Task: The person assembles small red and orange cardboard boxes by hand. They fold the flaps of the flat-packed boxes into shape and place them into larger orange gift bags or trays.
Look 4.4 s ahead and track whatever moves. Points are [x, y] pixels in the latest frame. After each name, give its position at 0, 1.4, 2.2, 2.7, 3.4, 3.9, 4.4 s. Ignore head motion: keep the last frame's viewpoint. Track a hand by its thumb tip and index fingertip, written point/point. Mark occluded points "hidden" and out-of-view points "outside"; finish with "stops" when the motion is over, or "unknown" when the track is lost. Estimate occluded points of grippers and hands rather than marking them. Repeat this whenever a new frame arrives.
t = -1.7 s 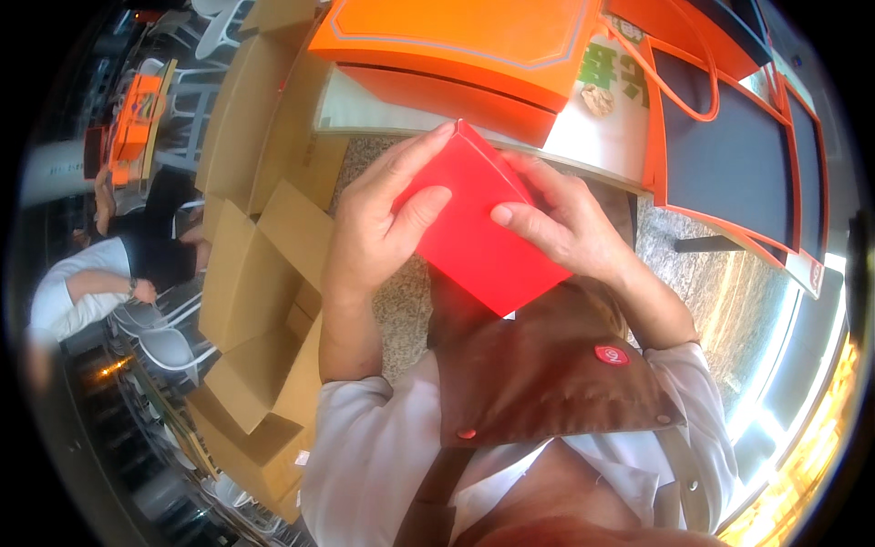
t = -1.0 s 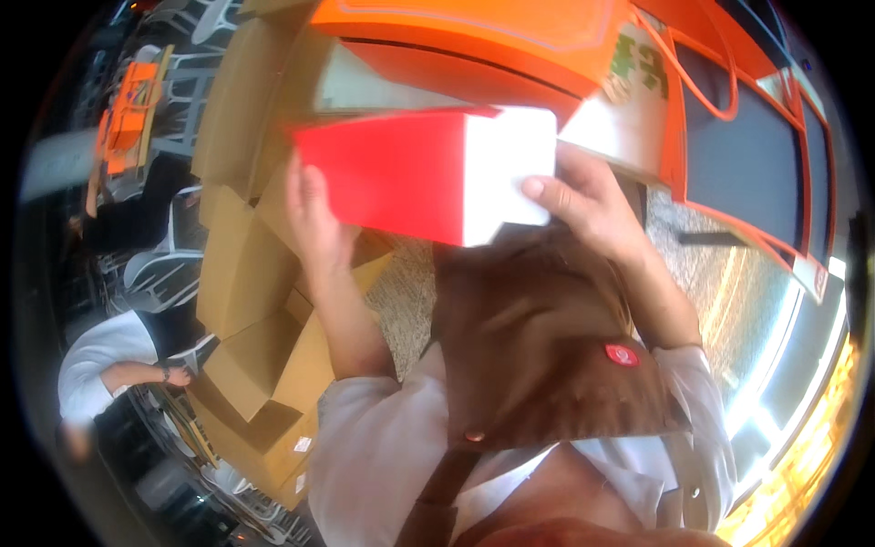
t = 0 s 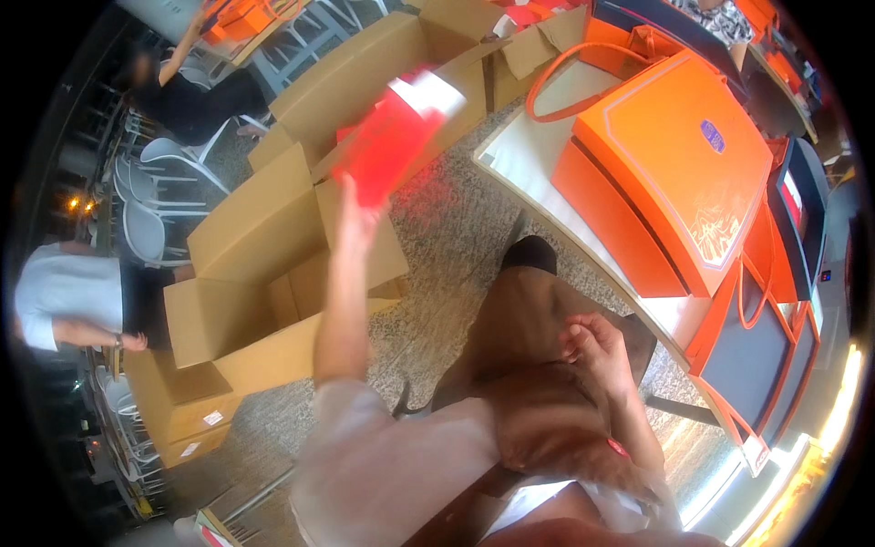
orange tray with dark lining: [745, 335] [745, 335] [721, 344] [780, 425] [797, 380] stops
orange tray with dark lining: hidden hidden hidden [728, 351] [728, 351] [719, 361] [764, 398]
right hand: [575, 328]/[568, 322] [693, 398]/[694, 386] [769, 402]/[768, 408] [754, 496]/[753, 491] [758, 445]/[750, 445] [720, 445]/[718, 440] [749, 489]/[747, 481]

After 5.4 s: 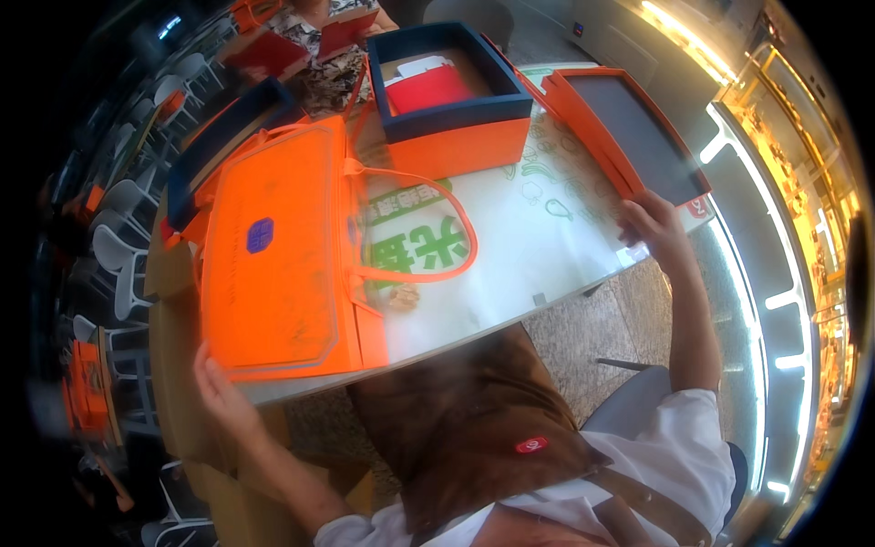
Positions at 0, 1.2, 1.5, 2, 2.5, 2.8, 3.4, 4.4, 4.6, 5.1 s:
small red cardboard box: [427, 90] [431, 99] [433, 93] [506, 44] [446, 262] [452, 280] [453, 295] [466, 326] [467, 331] [453, 340]
left hand: [208, 361]/[209, 342] [253, 385]/[221, 359] [252, 381]/[221, 355] [243, 384]/[213, 372] [398, 350]/[347, 303] [393, 355]/[352, 309] [457, 382]/[376, 310] [452, 382]/[415, 325] [471, 403]/[437, 329] [447, 388]/[420, 327]
right hand: [625, 201]/[623, 207] [444, 115]/[460, 102] [447, 97]/[459, 87] [543, 71]/[542, 64] [501, 305]/[502, 286] [498, 319]/[497, 284] [459, 370]/[473, 293] [508, 416]/[455, 294] [505, 403]/[466, 277] [514, 423]/[447, 300]

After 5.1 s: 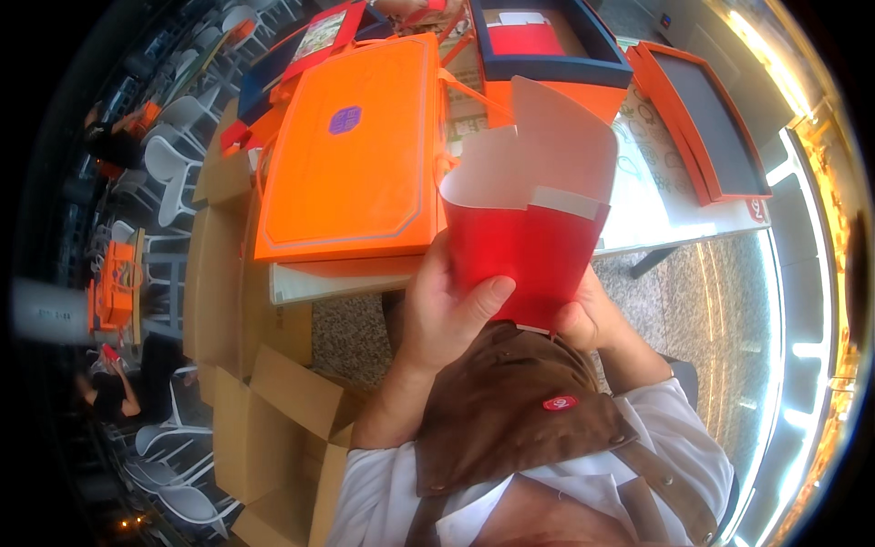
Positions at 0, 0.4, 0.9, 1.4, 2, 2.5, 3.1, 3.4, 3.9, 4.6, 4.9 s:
small red cardboard box: [525, 235] [542, 227] [539, 225] [532, 210] [548, 203] [511, 208] [526, 208] [512, 212] [503, 252] [482, 226] [500, 231]
left hand: [510, 283]/[491, 223] [512, 310]/[497, 222] [517, 304]/[473, 216] [515, 278]/[460, 208] [539, 295]/[518, 225] [466, 274]/[439, 210] [490, 260]/[493, 216] [492, 257]/[457, 207] [484, 255]/[474, 223] [469, 266]/[443, 238] [479, 279]/[462, 251]
right hand: [574, 325]/[520, 205] [596, 288]/[545, 195] [600, 240]/[530, 209] [558, 233]/[561, 184] [547, 251]/[544, 188] [561, 237]/[550, 175] [536, 266]/[539, 187] [541, 244]/[537, 206] [547, 238]/[533, 219] [530, 263]/[515, 246] [564, 235]/[537, 232]

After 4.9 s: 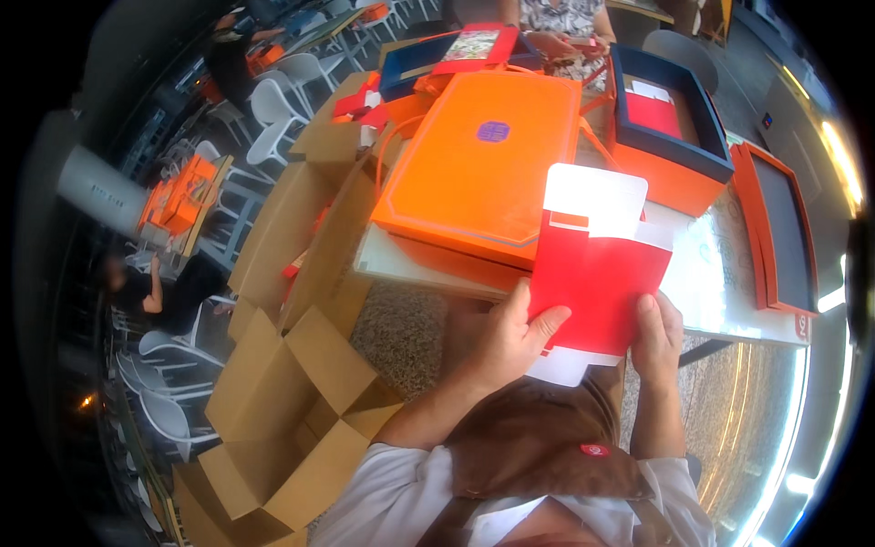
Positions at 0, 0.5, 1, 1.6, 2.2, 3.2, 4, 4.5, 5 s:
small red cardboard box: [596, 276] [598, 275] [584, 316] [567, 343] [555, 378] [554, 361] [559, 362] [556, 367] [557, 372]
left hand: [568, 312]/[558, 283] [556, 320]/[526, 258] [557, 344]/[534, 268] [540, 355]/[528, 293] [533, 375]/[529, 350] [539, 333]/[520, 337] [542, 295]/[550, 271] [540, 296]/[552, 295] [550, 299]/[551, 294]
right hand: [648, 296]/[624, 288] [617, 323]/[611, 309] [595, 357]/[629, 273] [604, 342]/[612, 299] [600, 356]/[588, 348] [574, 373]/[582, 348] [592, 306]/[586, 285] [591, 308]/[582, 298] [587, 307]/[585, 304]

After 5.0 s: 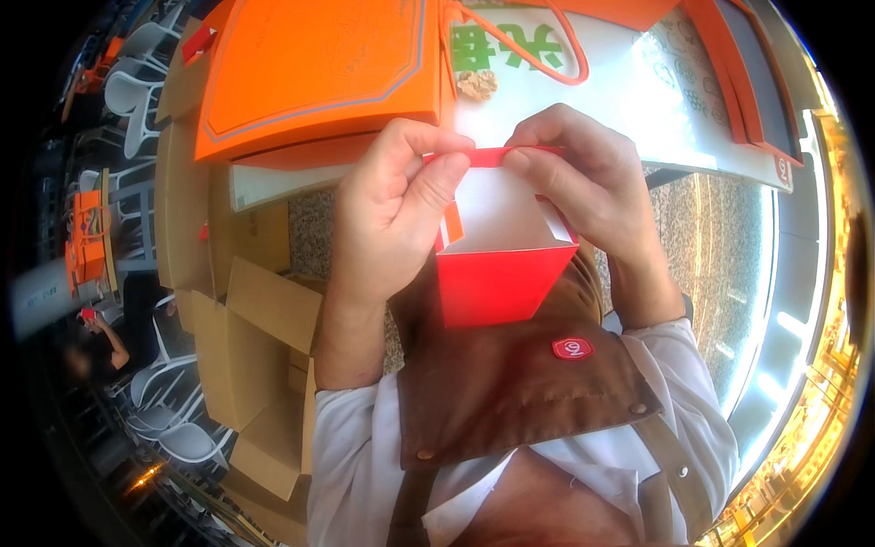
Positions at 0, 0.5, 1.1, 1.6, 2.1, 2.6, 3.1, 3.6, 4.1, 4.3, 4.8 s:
small red cardboard box: [500, 260] [504, 249] [497, 253] [491, 253] [491, 253] [491, 256] [490, 255] [478, 251] [471, 252] [471, 255] [468, 245]
left hand: [459, 160]/[458, 152] [446, 258]/[457, 159] [483, 253]/[444, 156] [482, 253]/[450, 160] unknown
right hand: [520, 156]/[516, 153] [532, 144]/[526, 143] [545, 188]/[531, 169] [534, 211]/[520, 195] [546, 206]/[521, 178] [540, 210]/[514, 188] [545, 206]/[518, 201] [544, 221]/[512, 202] [534, 233]/[529, 197] [530, 233]/[525, 207] [522, 220]/[520, 196]

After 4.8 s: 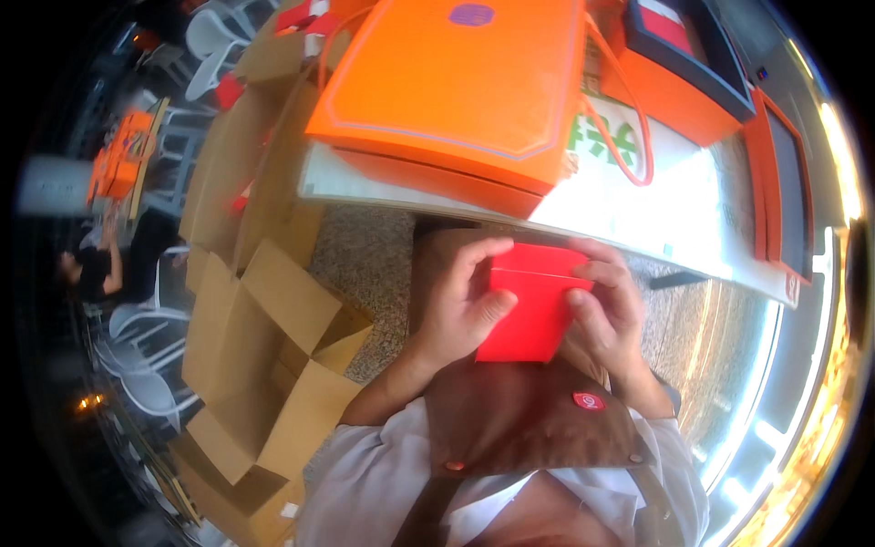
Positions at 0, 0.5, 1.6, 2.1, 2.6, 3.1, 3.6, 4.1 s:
small red cardboard box: [530, 301] [383, 255] hidden hidden hidden hidden hidden hidden
small red cardboard box: [664, 27] [664, 27] [664, 27] [661, 35] [685, 21] [727, 48] [614, 135] [607, 177]
left hand: [523, 302]/[509, 237] [358, 279]/[354, 257] [310, 228]/[319, 214] [343, 233]/[353, 219] [351, 225]/[363, 213] [416, 246]/[435, 228] [555, 216]/[503, 114] [611, 292]/[533, 140]
right hand: [578, 293]/[584, 272] [573, 276]/[585, 207] [751, 114]/[747, 100] [674, 56]/[689, 56] [708, 27]/[709, 31] [777, 106]/[770, 101] [640, 215]/[672, 159] [583, 281]/[633, 173]

